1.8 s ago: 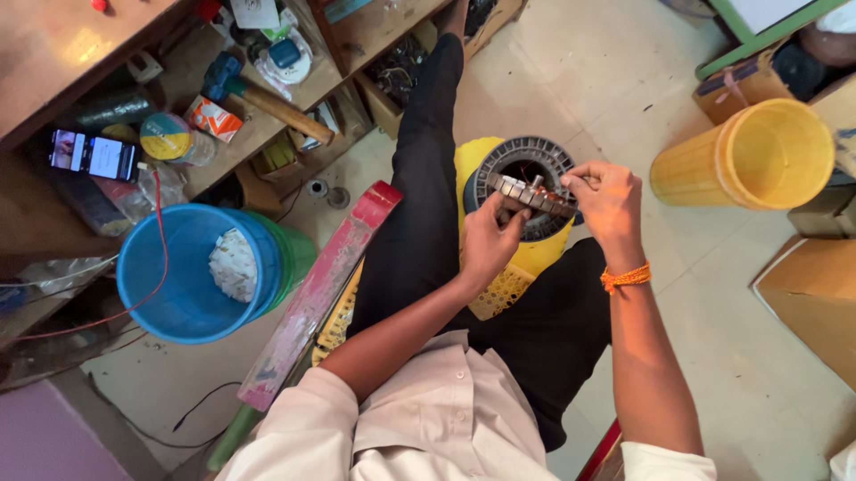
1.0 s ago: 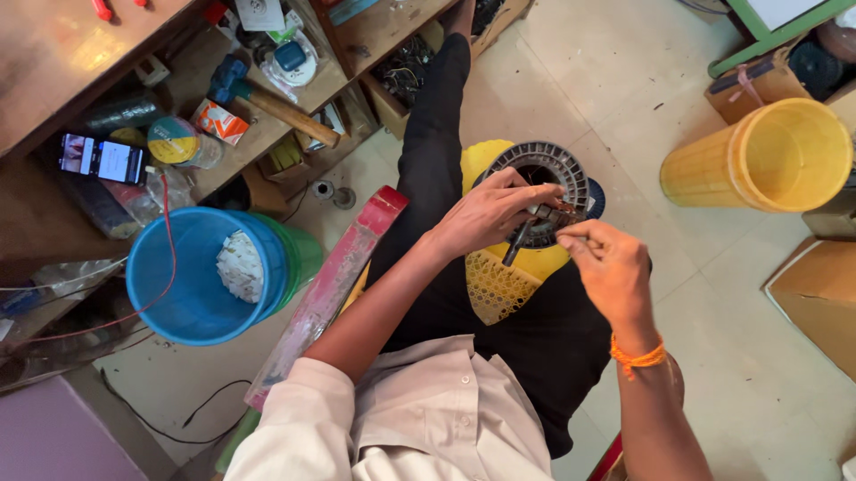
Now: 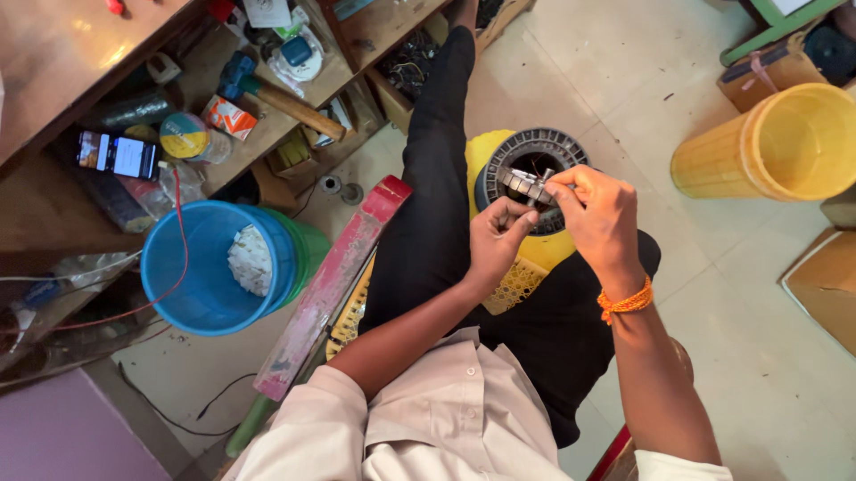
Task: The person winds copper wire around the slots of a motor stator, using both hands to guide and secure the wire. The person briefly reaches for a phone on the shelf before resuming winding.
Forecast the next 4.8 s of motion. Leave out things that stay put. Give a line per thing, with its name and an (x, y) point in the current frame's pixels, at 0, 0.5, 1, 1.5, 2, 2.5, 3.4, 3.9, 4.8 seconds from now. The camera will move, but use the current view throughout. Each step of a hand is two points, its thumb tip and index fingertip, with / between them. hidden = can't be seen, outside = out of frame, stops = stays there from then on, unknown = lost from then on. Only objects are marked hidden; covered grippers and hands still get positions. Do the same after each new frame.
metal motor stator with shaft: (528, 187) (538, 185) (540, 182) (539, 199) (549, 202) (539, 193) (543, 194) (541, 202) (521, 193)
thin copper wire: (547, 184) (556, 172) (581, 171) (568, 206) (551, 229) (556, 221) (593, 200) (548, 227) (539, 216)
left hand: (534, 213)/(532, 218) (540, 197)/(543, 195) (553, 210)/(543, 204) (533, 212)/(549, 187) (518, 223)/(558, 214) (531, 223)/(520, 220) (547, 224)/(562, 195) (531, 217)/(546, 190) (507, 220)/(502, 216)
right hand: (551, 183)/(555, 180) (565, 172)/(563, 172) (590, 173)/(594, 174) (578, 211)/(577, 209) (545, 233)/(550, 229) (562, 223)/(569, 222) (603, 199)/(602, 200) (554, 237)/(555, 230) (545, 227)/(549, 222)

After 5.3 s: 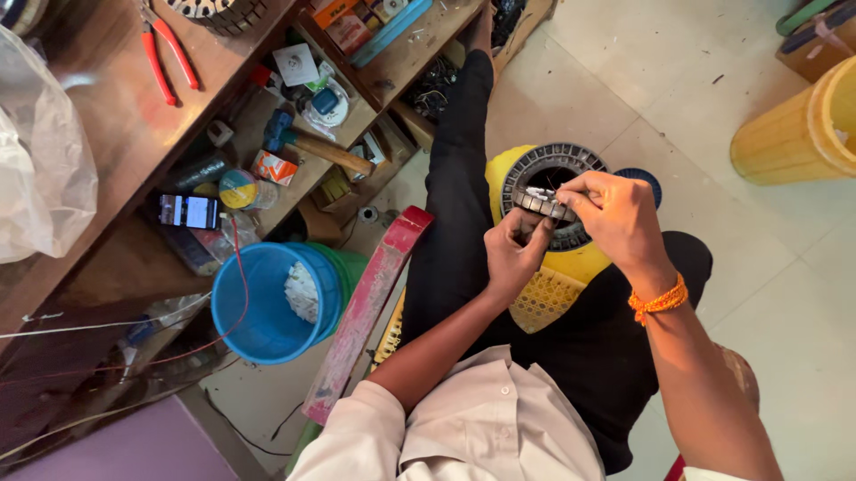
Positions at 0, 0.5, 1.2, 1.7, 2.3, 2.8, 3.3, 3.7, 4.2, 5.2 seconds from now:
metal motor stator with shaft: (544, 204) (552, 213) (556, 203) (563, 212) (565, 212) (567, 215) (560, 207) (555, 202) (553, 206) (577, 214)
thin copper wire: (559, 195) (570, 189) (593, 202) (604, 213) (582, 227) (566, 240) (566, 263) (560, 223) (569, 196) (655, 216)
left hand: (548, 219)/(541, 231) (554, 228)/(546, 235) (555, 216)/(552, 216) (552, 218)/(577, 198) (557, 227)/(576, 205) (555, 222)/(576, 200) (556, 254)/(558, 247) (551, 233)/(547, 234) (560, 232)/(556, 230) (571, 230)/(586, 186)
right hand: (565, 193)/(567, 188) (577, 188)/(576, 186) (601, 205)/(602, 206) (613, 217)/(613, 215) (587, 237)/(588, 228) (569, 250)/(569, 250) (576, 272)/(576, 265) (566, 227)/(570, 221) (580, 195)/(578, 189) (675, 221)/(674, 216)

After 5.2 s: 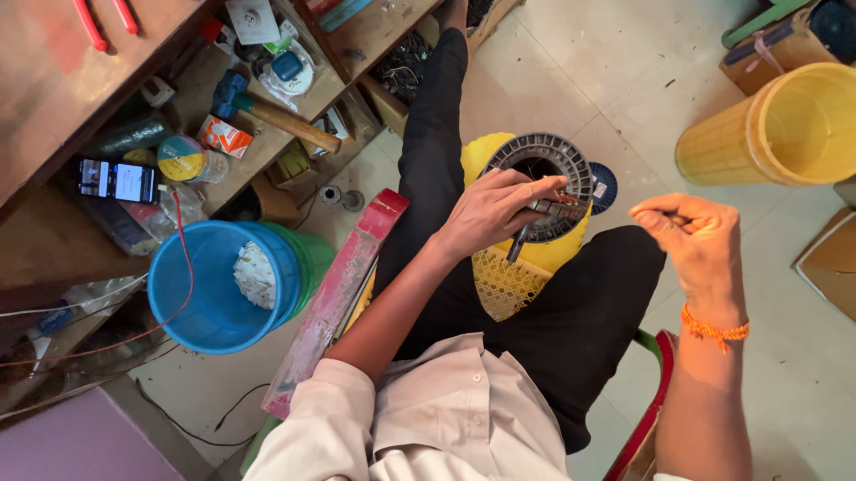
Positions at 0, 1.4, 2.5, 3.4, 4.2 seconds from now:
metal motor stator with shaft: (551, 206) (532, 188) (540, 205) (539, 189) (533, 190)
thin copper wire: (622, 211) (547, 183) (556, 218) (546, 240) (549, 187)
left hand: (544, 221)/(563, 178) (535, 218)/(533, 218) (538, 219)/(560, 181) (523, 238)/(547, 228) (536, 217)/(539, 215)
right hand: (641, 217)/(640, 212) (554, 181)/(557, 181) (564, 222)/(564, 218) (550, 253)/(555, 251) (557, 187)/(560, 185)

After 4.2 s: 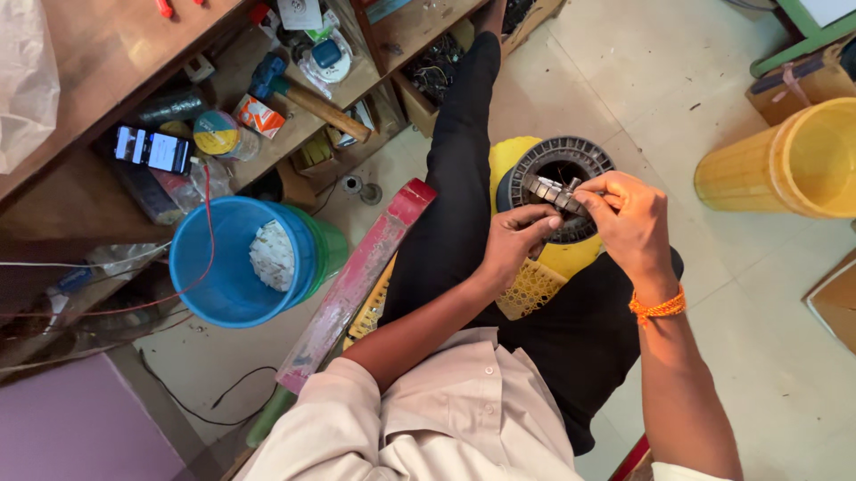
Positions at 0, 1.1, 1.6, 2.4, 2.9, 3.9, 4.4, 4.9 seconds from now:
metal motor stator with shaft: (555, 195) (563, 199) (567, 210) (566, 200) (556, 192) (570, 197) (578, 207) (567, 216)
thin copper wire: (574, 192) (611, 198) (596, 217) (572, 246) (571, 192) (597, 186) (614, 207) (570, 230)
left hand: (556, 221)/(558, 220) (559, 218)/(542, 204) (563, 224)/(585, 187) (554, 237)/(565, 230) (560, 223)/(558, 223) (562, 210)/(563, 212) (566, 218)/(599, 185) (556, 219)/(592, 202)
right hand: (582, 193)/(585, 191) (616, 196)/(620, 191) (610, 222)/(606, 218) (576, 252)/(579, 247) (578, 192)/(584, 192) (603, 185)/(605, 185) (628, 210)/(626, 208) (572, 236)/(570, 230)

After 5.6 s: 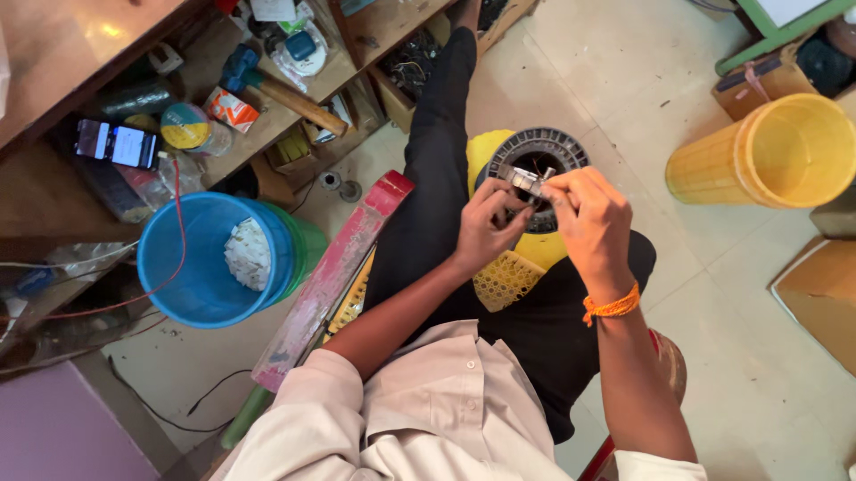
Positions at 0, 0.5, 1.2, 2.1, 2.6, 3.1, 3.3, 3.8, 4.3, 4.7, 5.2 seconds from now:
metal motor stator with shaft: (528, 182) (533, 183) (545, 188) (550, 199) (548, 198) (547, 190) (546, 189) (528, 180) (546, 186) (556, 195) (547, 199)
thin copper wire: (543, 186) (545, 169) (569, 178) (562, 221) (571, 208) (554, 220) (552, 228) (548, 181) (591, 161) (597, 194) (543, 228)
left hand: (529, 213)/(519, 207) (533, 210)/(525, 209) (543, 214)/(537, 201) (547, 216)/(561, 188) (550, 211)/(566, 186) (530, 213)/(557, 210) (531, 226)/(552, 221) (531, 209)/(525, 208) (544, 200)/(534, 202) (547, 212)/(578, 172) (544, 211)/(573, 191)
right hand: (549, 188)/(555, 188) (551, 167)/(550, 162) (570, 177)/(578, 172) (563, 227)/(567, 221) (585, 214)/(582, 210) (558, 231)/(553, 219) (561, 242)/(554, 232) (553, 179)/(558, 178) (594, 156)/(599, 154) (606, 194)/(606, 195) (546, 228)/(550, 224)

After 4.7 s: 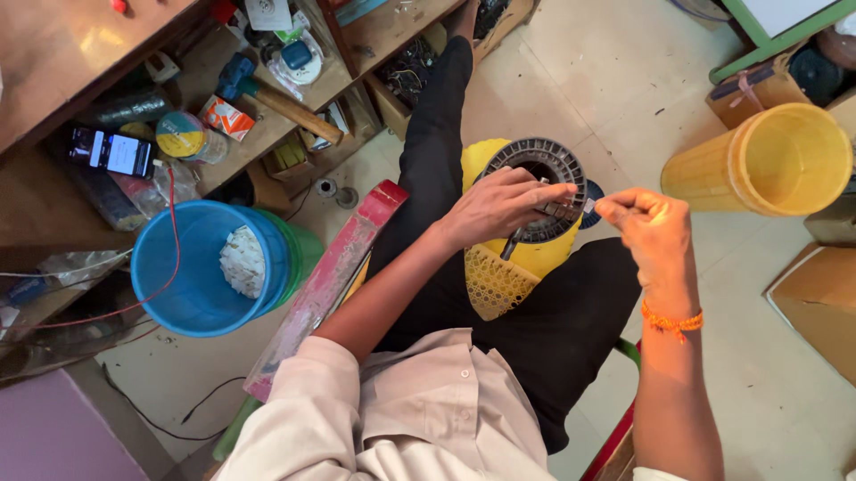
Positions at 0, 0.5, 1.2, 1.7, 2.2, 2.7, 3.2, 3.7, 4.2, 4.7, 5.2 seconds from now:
metal motor stator with shaft: (551, 204) (542, 208) (528, 195) (524, 195) (530, 183) (546, 195) (540, 201) (550, 208) (550, 195) (546, 192) (550, 199)
thin copper wire: (593, 203) (539, 237) (544, 235) (540, 181) (574, 177) (586, 208) (568, 209) (549, 230) (560, 228) (566, 180) (606, 196)
left hand: (542, 221)/(573, 182) (540, 220)/(568, 200) (524, 240)/(528, 234) (532, 219)/(527, 222) (507, 203)/(498, 174) (517, 201)/(540, 159) (538, 221)/(560, 198) (525, 224)/(559, 214) (538, 226)/(528, 220) (542, 213)/(535, 218) (554, 219)/(571, 193)
right hand: (601, 204)/(602, 205) (542, 237)/(545, 233) (548, 240)/(552, 237) (550, 178)/(552, 176) (580, 175)/(584, 175) (595, 212)/(595, 208) (579, 219)/(574, 217) (545, 233)/(545, 231) (566, 234)/(571, 231) (573, 180)/(576, 180) (611, 196)/(613, 196)

